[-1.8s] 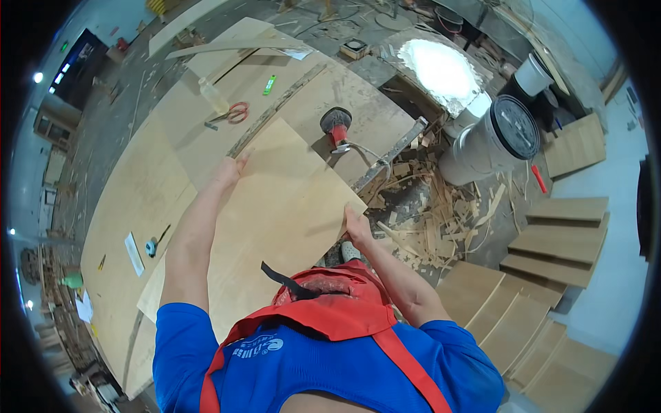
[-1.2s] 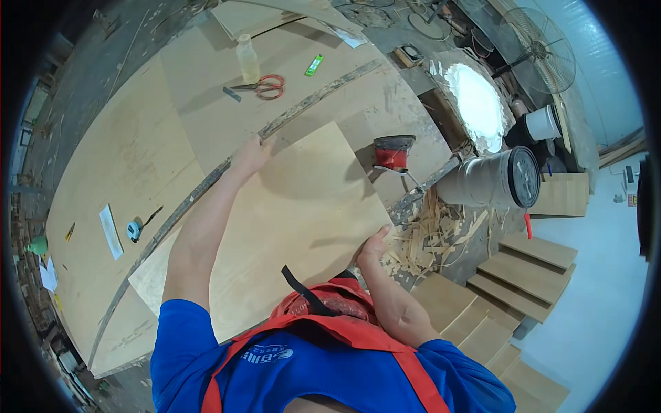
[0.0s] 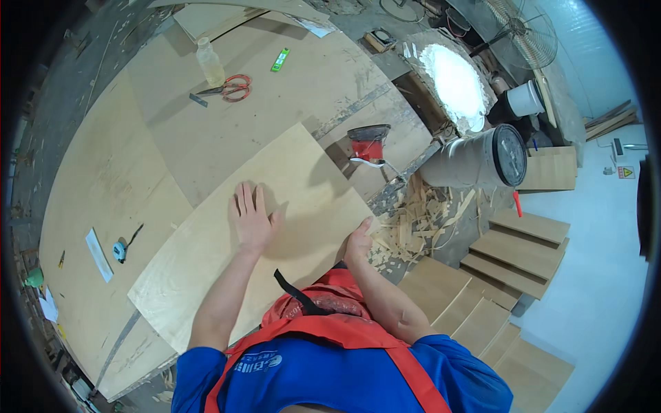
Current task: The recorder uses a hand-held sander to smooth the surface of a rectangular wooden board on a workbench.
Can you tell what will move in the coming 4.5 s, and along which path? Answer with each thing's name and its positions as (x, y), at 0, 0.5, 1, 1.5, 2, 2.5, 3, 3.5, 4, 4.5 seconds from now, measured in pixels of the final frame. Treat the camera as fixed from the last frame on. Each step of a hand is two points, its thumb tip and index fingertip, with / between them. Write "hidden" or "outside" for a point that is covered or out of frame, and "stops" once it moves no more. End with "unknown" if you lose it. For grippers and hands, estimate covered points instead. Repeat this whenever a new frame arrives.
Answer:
rectangular wooden board: (258, 232) (244, 247) (236, 254) (249, 242) (253, 243) (246, 244) (245, 242) (248, 246) (251, 250) (246, 248)
red and white electric iron: (368, 146) (367, 146) (377, 185) (339, 250) (327, 229) (313, 187) (306, 144) (328, 154) (386, 220) (345, 163)
left hand: (271, 208)/(255, 185) (275, 209)/(259, 190) (264, 214)/(249, 194) (252, 212)/(239, 192) (250, 225)/(235, 204) (256, 227)/(240, 204) (261, 229)/(246, 206) unknown
right hand: (365, 217)/(358, 231) (367, 159)/(373, 150) (387, 167)/(386, 179) (327, 236)/(336, 238) (327, 210)/(333, 226) (309, 164)/(321, 177) (304, 117)/(316, 139) (337, 120)/(343, 138) (399, 184)/(401, 204) (356, 129)/(359, 150)

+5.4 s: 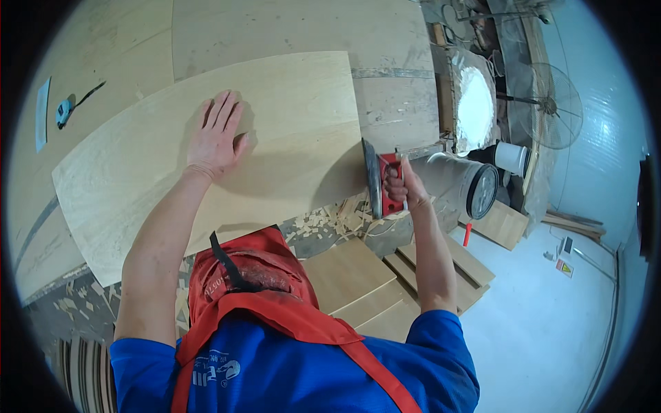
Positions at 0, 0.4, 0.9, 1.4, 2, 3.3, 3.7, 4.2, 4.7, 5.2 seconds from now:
rectangular wooden board: (215, 157) (215, 153) (213, 154) (215, 159) (202, 160) (191, 165) (175, 177) (178, 174) (157, 178) (183, 170)
red and white electric iron: (385, 180) (365, 131) (356, 87) (367, 184) (283, 204) (357, 132) (159, 176) (271, 77) (160, 90) (152, 104)
left hand: (241, 135)/(239, 101) (241, 135)/(238, 100) (239, 141)/(237, 106) (241, 136)/(239, 101) (146, 152)/(134, 128) (112, 193)/(96, 177) (100, 199)/(86, 185) (98, 209)/(81, 199) (101, 209)/(83, 196) (96, 212)/(82, 200)
right hand: (404, 154)/(395, 172) (379, 110)/(376, 133) (365, 63)/(367, 87) (386, 172)/(377, 186) (286, 201)/(294, 209) (380, 105)/(363, 122) (142, 165)/(164, 167) (277, 41)/(277, 73) (148, 61)/(165, 82) (156, 101)/(136, 87)

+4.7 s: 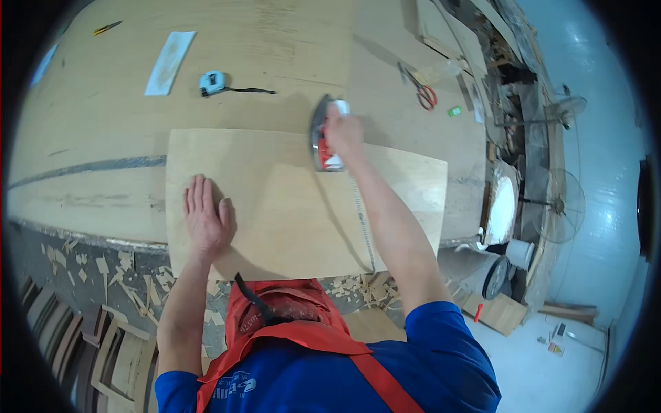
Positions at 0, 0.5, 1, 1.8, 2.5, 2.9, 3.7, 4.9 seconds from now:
rectangular wooden board: (308, 204) (329, 208) (323, 206) (252, 206) (291, 202) (311, 209) (320, 214) (333, 218)
red and white electric iron: (327, 135) (320, 143) (430, 160) (220, 125) (331, 138) (335, 161) (425, 228) (416, 266)
left hand: (223, 202)/(207, 178) (212, 201)/(201, 180) (212, 205)/(199, 183) (213, 228)/(196, 206) (207, 227)/(192, 204) (206, 225)/(192, 202) (204, 222)/(193, 201) (203, 204)/(195, 181)
right hand: (331, 106)/(330, 130) (328, 143)/(308, 119) (437, 135)/(435, 154) (194, 94)/(212, 104) (319, 104)/(324, 127) (336, 137)/(337, 157) (449, 210)/(433, 219) (441, 255)/(421, 261)

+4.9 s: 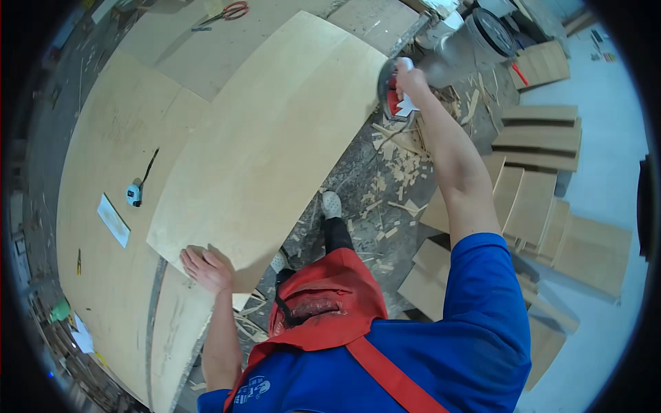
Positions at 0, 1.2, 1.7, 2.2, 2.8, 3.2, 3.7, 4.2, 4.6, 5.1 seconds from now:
rectangular wooden board: (263, 150) hidden (244, 194) (242, 196) (248, 184) (253, 176) (240, 177) stops
red and white electric iron: (395, 91) (357, 156) (271, 305) (269, 291) (319, 190) (341, 135) (229, 297) (214, 292) (226, 194) (193, 265)
right hand: (397, 60)/(394, 83) (392, 136)/(375, 150) (299, 293)/(281, 305) (270, 288)/(279, 290) (316, 163)/(325, 183) (337, 97)/(344, 120) (226, 302)/(237, 292) (204, 295)/(221, 288) (206, 186)/(226, 188) (182, 266)/(198, 256)

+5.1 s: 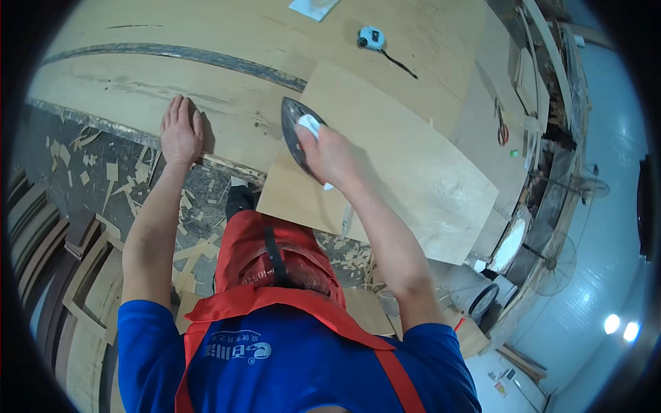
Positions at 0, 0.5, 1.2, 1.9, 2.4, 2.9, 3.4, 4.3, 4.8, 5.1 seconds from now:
red and white electric iron: (307, 139) (271, 130) (427, 145) (317, 93) (327, 87) (259, 187) (331, 217) (288, 134) (386, 123) (298, 69)
left hand: (195, 112)/(184, 97) (201, 113)/(191, 98) (193, 115)/(183, 100) (203, 120)/(192, 101) (206, 117)/(194, 98) (205, 111)/(195, 94) (207, 109)/(197, 92) (197, 112)/(189, 97) (201, 116)/(191, 100) unknown
right hand: (310, 129)/(314, 142) (261, 123)/(278, 134) (455, 130)/(435, 136) (331, 67)/(328, 93) (329, 51)/(335, 87) (252, 192)/(268, 197) (342, 206)/(329, 213) (300, 118)/(301, 139) (414, 102)/(392, 115) (295, 39)/(297, 66)

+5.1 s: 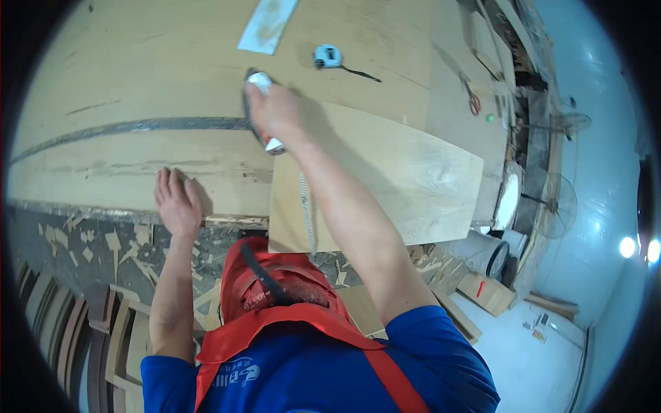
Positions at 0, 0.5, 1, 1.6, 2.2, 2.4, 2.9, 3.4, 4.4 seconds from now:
rectangular wooden board: (380, 178) (380, 178) (378, 175) (371, 176) (387, 181) (387, 181) (391, 186) (393, 181) (379, 181)
red and white electric iron: (262, 112) (366, 114) (441, 140) (288, 85) (452, 145) (449, 152) (296, 127) (445, 148) (303, 156)
right hand: (250, 84)/(260, 108) (375, 88)/(366, 110) (442, 110)/(448, 129) (265, 50)/(282, 64) (460, 120)/(457, 135) (467, 135)/(458, 145) (285, 109)/(289, 119) (455, 129)/(444, 144) (295, 132)/(299, 151)

